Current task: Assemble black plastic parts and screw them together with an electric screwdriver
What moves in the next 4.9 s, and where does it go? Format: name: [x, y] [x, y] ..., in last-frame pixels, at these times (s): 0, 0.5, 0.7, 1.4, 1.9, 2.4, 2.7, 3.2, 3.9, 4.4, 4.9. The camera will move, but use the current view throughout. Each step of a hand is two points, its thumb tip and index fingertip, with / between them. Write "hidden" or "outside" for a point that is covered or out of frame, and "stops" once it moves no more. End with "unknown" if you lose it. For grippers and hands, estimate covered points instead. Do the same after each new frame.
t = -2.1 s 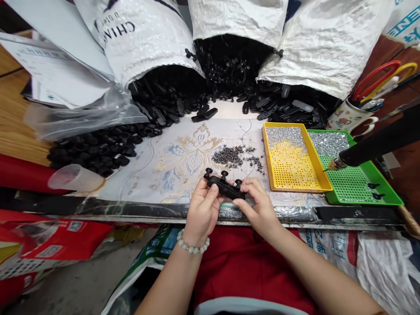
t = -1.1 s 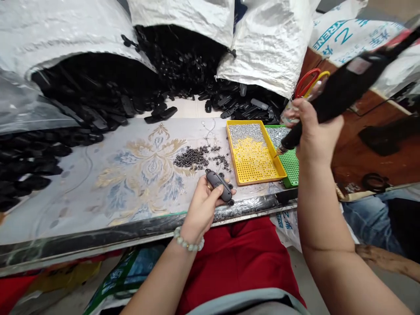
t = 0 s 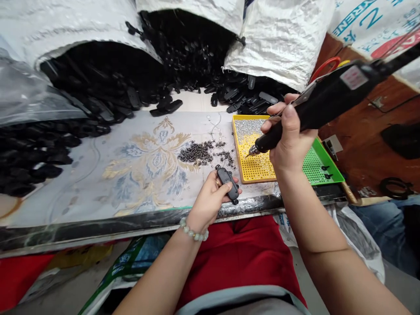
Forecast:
black electric screwdriver: [315, 103] [287, 112] [282, 119] [303, 105] [292, 107] [324, 102] [291, 118] [263, 137] [302, 107] [295, 109] [327, 104]
black plastic body with wheels: [227, 184] [226, 184] [227, 185] [224, 179] [224, 179] [226, 178] [225, 179] [225, 179] [222, 177] stops
left hand: [234, 182]/[228, 177] [234, 182]/[228, 177] [235, 182]/[228, 177] [234, 182]/[227, 173] [233, 183]/[226, 168] [234, 184]/[229, 170] [235, 185]/[230, 168] [235, 183]/[230, 170] [230, 183]/[225, 171] [230, 183]/[225, 171] [229, 182]/[222, 169]
right hand: [284, 109]/[284, 102] [253, 123]/[249, 109] [236, 136]/[231, 133] [281, 105]/[278, 104] [273, 110]/[269, 109] [292, 108]/[287, 102] [254, 134]/[249, 121] [227, 152]/[225, 148] [286, 112]/[284, 111] [277, 116]/[274, 118] [297, 112]/[291, 110]

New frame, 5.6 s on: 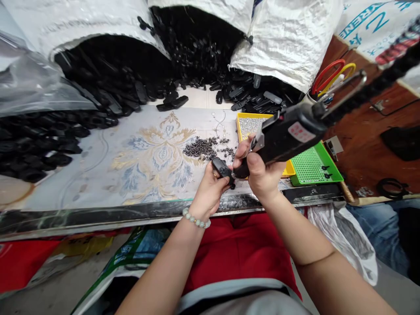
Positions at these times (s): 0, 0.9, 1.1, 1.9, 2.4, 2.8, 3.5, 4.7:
black electric screwdriver: [282, 138] [307, 129] [309, 121] [309, 121] [309, 121] [309, 121] [309, 121] [344, 90]
black plastic body with wheels: [223, 171] hidden hidden [213, 178] [218, 182] [213, 177] [216, 174] [233, 181]
small black plastic cap: hidden hidden hidden [206, 171] [213, 174] [214, 177] [225, 177] [234, 180]
left hand: [235, 178]/[226, 161] [84, 132]/[68, 129] [74, 134]/[67, 138] [220, 182]/[211, 161] [226, 190]/[216, 164] [224, 191]/[203, 163] [234, 195]/[210, 161] [244, 180]/[238, 172]
right hand: [247, 155]/[244, 147] [294, 133]/[316, 112] unknown

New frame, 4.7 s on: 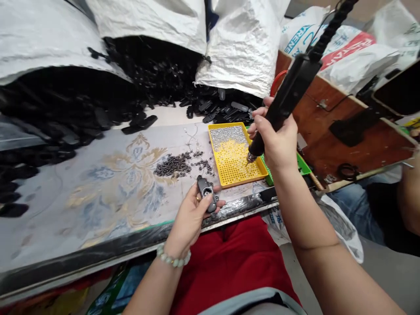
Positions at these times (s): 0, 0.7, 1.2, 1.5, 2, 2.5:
black electric screwdriver: [289, 96] [303, 105] [343, 118] [343, 129] [338, 132] [313, 137]
right hand: [266, 115]/[273, 95] [286, 113]/[275, 113] [328, 120]/[323, 121] [331, 130]/[328, 131] [327, 132]/[325, 134] [304, 148]/[279, 129]

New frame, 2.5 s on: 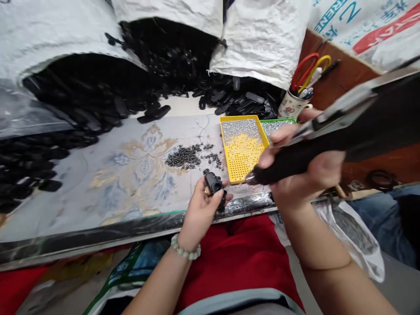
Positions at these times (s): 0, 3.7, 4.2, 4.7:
black electric screwdriver: [341, 136] [334, 74] stops
open white and green plastic sack: [121, 284] [102, 306] outside outside
left hand: [225, 188]/[217, 177] outside [108, 148]/[114, 143] [169, 112]/[164, 109]

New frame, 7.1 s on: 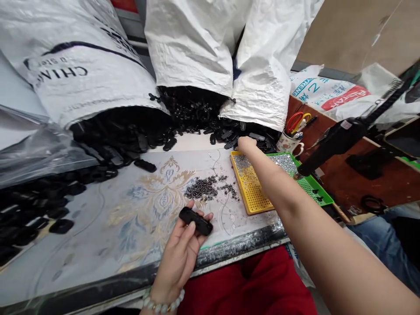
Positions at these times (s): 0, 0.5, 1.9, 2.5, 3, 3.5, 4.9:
oblong black plastic shell: [196, 220] [200, 215] [201, 219] [184, 223] stops
flat black plastic plate: hidden [233, 137] [214, 158] stops
left hand: [195, 219]/[193, 203] [195, 219]/[194, 204] [201, 221]/[193, 205] [166, 181]/[166, 175] [141, 162]/[137, 159] [120, 158]/[98, 150] [122, 158]/[106, 150]
right hand: [238, 147]/[241, 143] [239, 142]/[236, 143] [228, 180]/[226, 183] [208, 183]/[208, 180] [144, 136]/[144, 128] [121, 139]/[119, 134] [188, 111]/[186, 113]

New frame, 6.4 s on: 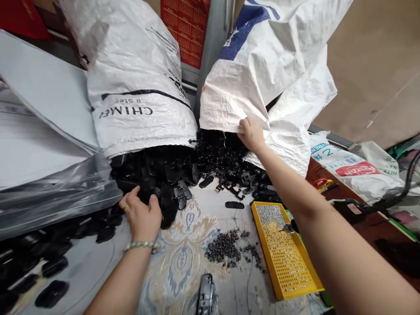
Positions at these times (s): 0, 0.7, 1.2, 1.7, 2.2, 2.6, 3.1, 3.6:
white woven sack of small black parts: [253, 70] [239, 82] [243, 87] stops
heap of small black wheel axles: [226, 157] [226, 157] [225, 163] [226, 167] [219, 175] [216, 175] [219, 166] [244, 195]
left hand: [156, 197]/[142, 187] [156, 198]/[144, 187] [156, 199]/[146, 188] [155, 199]/[144, 189] [176, 202]/[173, 188] [177, 201]/[173, 188] [177, 202]/[175, 189] [221, 269]/[221, 246]
right hand: [237, 135]/[236, 130] [239, 114]/[242, 111] [235, 155]/[238, 145] [226, 191]/[227, 183] [202, 151]/[201, 144] [230, 167]/[234, 151] [232, 156]/[235, 147] [248, 240]/[246, 236]

